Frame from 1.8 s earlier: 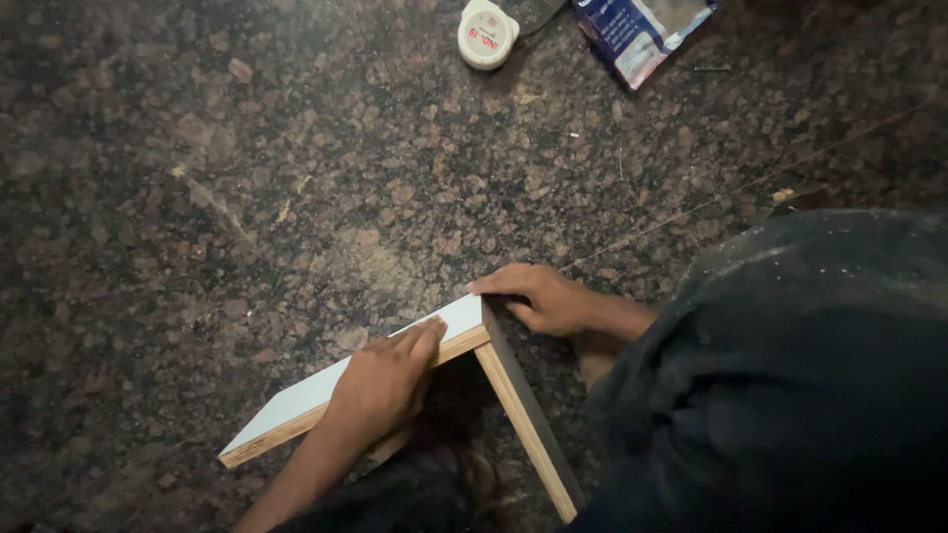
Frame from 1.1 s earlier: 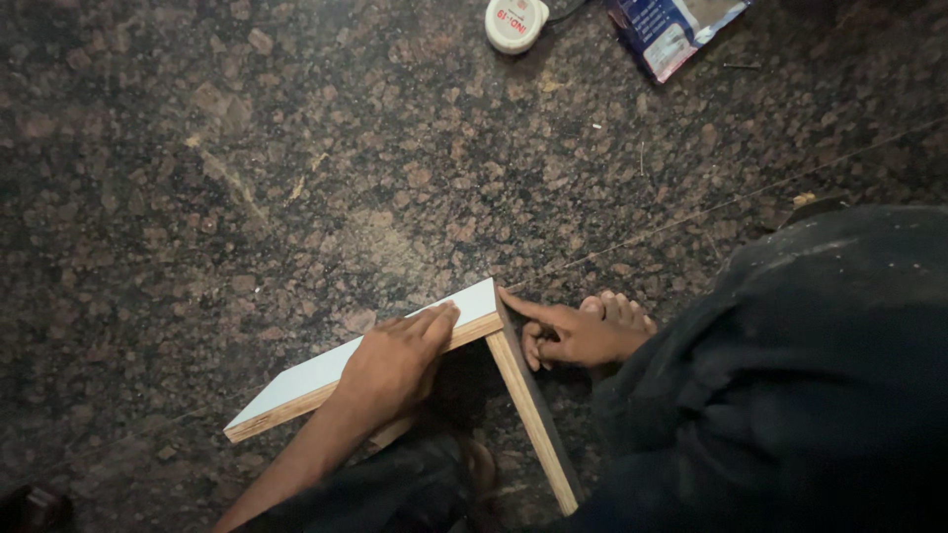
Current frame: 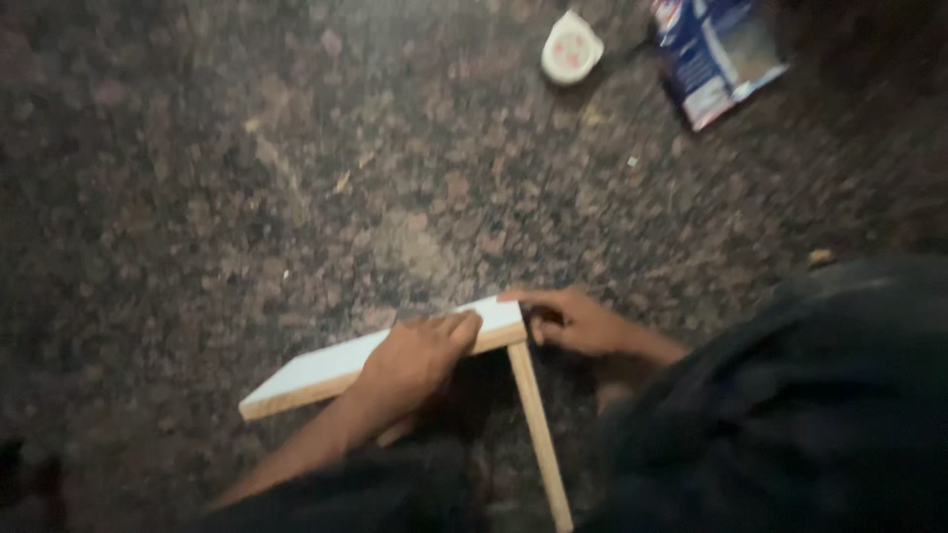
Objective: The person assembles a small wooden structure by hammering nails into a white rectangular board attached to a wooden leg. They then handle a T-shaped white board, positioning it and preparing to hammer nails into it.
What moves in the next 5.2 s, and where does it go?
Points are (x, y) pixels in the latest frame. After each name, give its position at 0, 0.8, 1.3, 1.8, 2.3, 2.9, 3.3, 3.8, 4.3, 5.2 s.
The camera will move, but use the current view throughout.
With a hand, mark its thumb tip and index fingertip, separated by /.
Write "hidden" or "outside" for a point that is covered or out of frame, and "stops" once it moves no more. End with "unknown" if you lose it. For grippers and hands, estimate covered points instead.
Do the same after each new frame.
white laminated plywood board: (382, 360) (405, 325) (390, 340) stops
blue plastic nail packet: (715, 56) outside (702, 75) (672, 79) (684, 91) (686, 95) (668, 91) (689, 121) (659, 118) (662, 100)
left hand: (455, 353)/(471, 321) (425, 298)/(424, 258) (385, 224)/(371, 217) (616, 104)/(625, 86) (646, 114)/(667, 79) (669, 121)/(671, 112) (676, 134)/(667, 132) (668, 145)/(655, 142) (609, 133)/(613, 121) (497, 248)/(498, 251)
right hand: (541, 328)/(504, 299) (689, 57)/outside (695, 123)/(755, 47) (706, 115)/(718, 60) (689, 121)/(693, 92) (692, 109)/(696, 104) (677, 113)/(679, 98) (809, 158)/(791, 150) (640, 163)/(627, 158) (744, 246)/(798, 217)

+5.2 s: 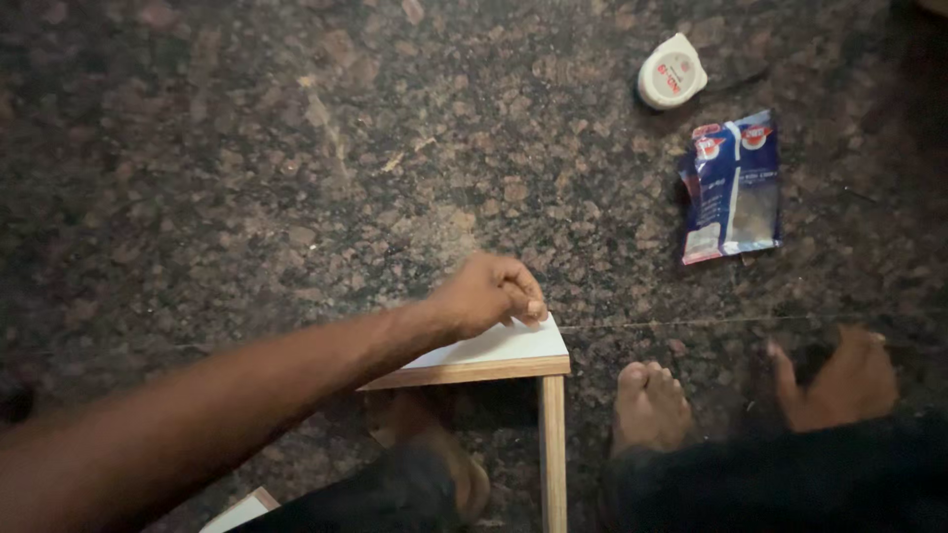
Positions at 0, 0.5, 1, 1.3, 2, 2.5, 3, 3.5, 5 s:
blue plastic nail packet: (732, 188) (732, 188) (732, 188) (732, 188) (753, 207) (771, 222) (773, 236) (774, 217) (774, 217)
wooden-handled hammer: hidden (848, 387) (849, 333) (754, 312) (859, 392) (850, 375) (844, 370) (868, 369) (729, 243)
small metal nail: (536, 318) (532, 294) (544, 310) (546, 310) hidden hidden hidden hidden hidden
left hand: (535, 299)/(536, 301) (536, 289)/(534, 290) (545, 302)/(544, 298) (547, 298)/(548, 304) (710, 221)/(729, 206) (740, 213)/(745, 199) (744, 209)/(754, 192) (686, 165)/(681, 163) (547, 317)/(536, 318)
right hand: (776, 349)/(839, 335) (791, 387)/(865, 374) (827, 360)/(836, 333) (768, 349)/(754, 308) (825, 384)/(825, 388) (815, 368)/(814, 369) (816, 365)/(814, 362) (825, 369)/(826, 367) (713, 269)/(695, 245)

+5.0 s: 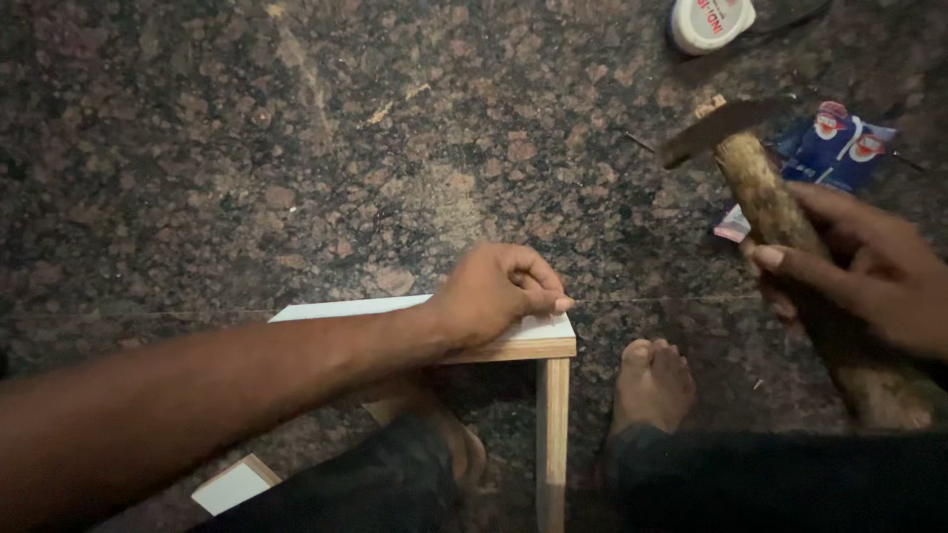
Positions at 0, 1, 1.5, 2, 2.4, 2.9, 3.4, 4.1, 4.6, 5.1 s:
wooden-handled hammer: (785, 230) (729, 246) (716, 255) (705, 288) (721, 249) (691, 281) (686, 289) (683, 261) (697, 234) (676, 307)
right hand: (763, 259)/(741, 224) (727, 286)/(698, 205) (710, 304)/(685, 200) (711, 325)/(687, 240) (732, 301)/(709, 208) (719, 325)/(680, 245) (707, 335)/(669, 263) (718, 321)/(672, 248) (746, 293)/(705, 221) (728, 317)/(697, 263)

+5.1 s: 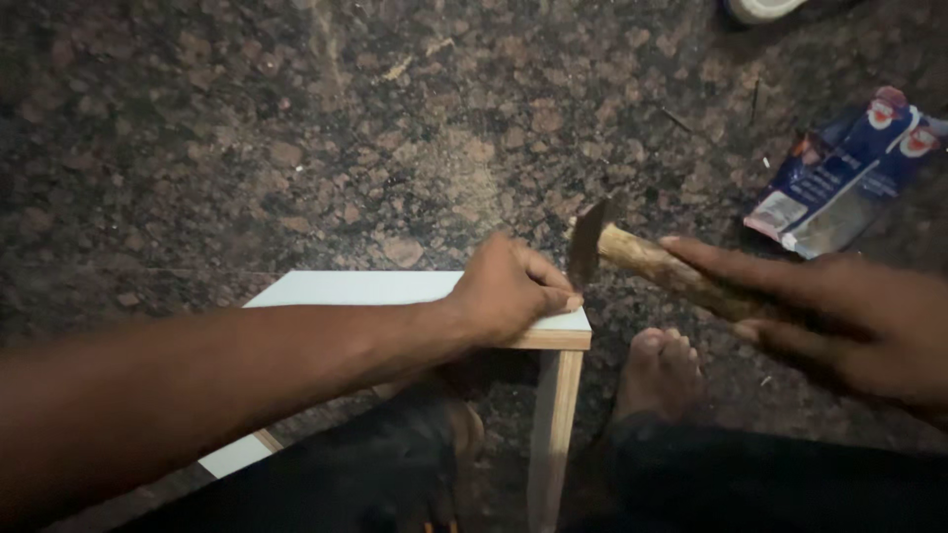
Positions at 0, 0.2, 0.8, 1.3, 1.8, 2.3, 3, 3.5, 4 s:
white laminated plywood board: (403, 302) (403, 302) (421, 296) (430, 294) (422, 299) (427, 297) (424, 301) stops
wooden-handled hammer: (699, 289) (769, 130) (784, 210) (724, 273) (739, 337) (743, 322) (737, 316) (738, 315) (735, 323)
left hand: (573, 298)/(569, 295) (573, 308)/(569, 291) (507, 335)/(554, 273) (509, 335)/(566, 270) (500, 335)/(561, 272) (502, 335)/(564, 270) (520, 335)/(576, 273) stops
right hand: (757, 303)/(724, 241) (772, 204)/(773, 114) (794, 263)/(779, 174) (697, 305)/(681, 212) (716, 369)/(686, 292) (743, 371)/(722, 293) (737, 364)/(723, 286) (742, 366)/(723, 282) (726, 367)/(701, 281)

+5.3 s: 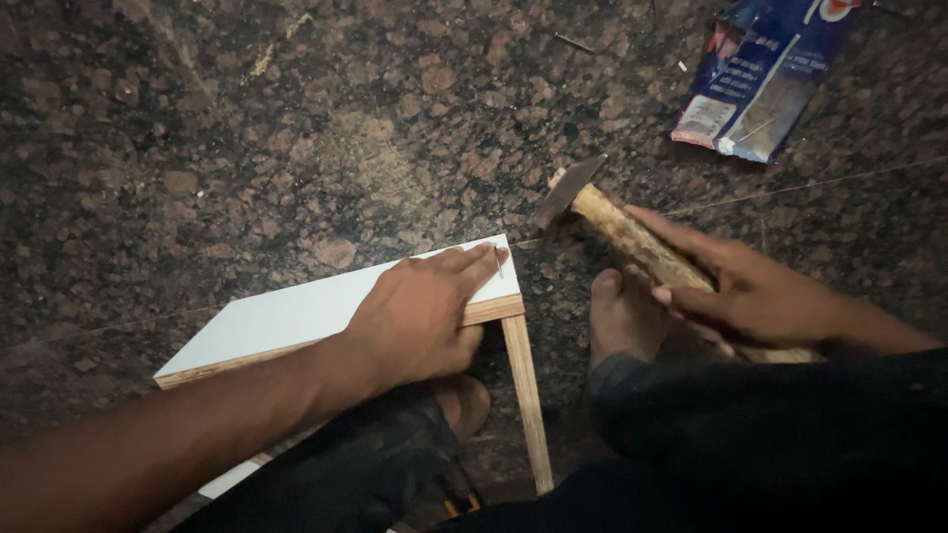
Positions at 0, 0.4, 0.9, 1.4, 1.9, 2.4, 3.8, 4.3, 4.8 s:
wooden-handled hammer: (652, 256) (656, 188) (661, 174) stops
left hand: (466, 330)/(496, 246) (461, 323)/(492, 253) (453, 331)/(485, 259) (449, 334)/(483, 252) (501, 341)/(495, 250) (505, 330)/(503, 252) (534, 404)/(492, 346) (461, 393)/(474, 313) (458, 338)/(472, 273)
right hand: (649, 288)/(626, 200) (682, 219)/(652, 168) (509, 400)/(510, 284) (498, 387)/(504, 261) (503, 387)/(508, 259) (505, 383)/(509, 252) (557, 308)/(540, 233) (559, 336)/(528, 252) (552, 328)/(524, 253)

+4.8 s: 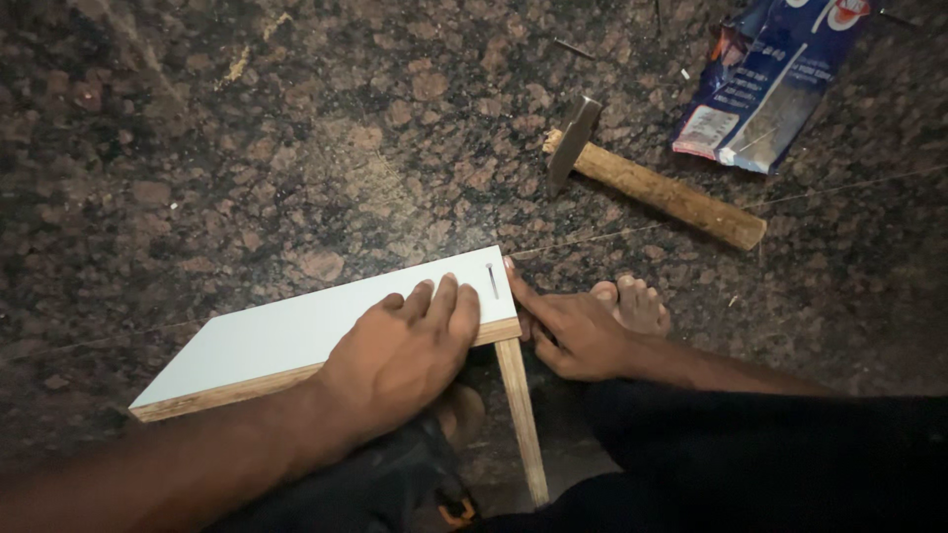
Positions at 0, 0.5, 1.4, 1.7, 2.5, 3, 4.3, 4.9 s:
right hand: (540, 337)/(512, 262) (540, 335)/(514, 263) (556, 369)/(522, 292) (559, 371)/(522, 294) (553, 382)/(520, 304) (555, 382)/(517, 310) (575, 385)/(529, 331) (564, 389)/(519, 328)

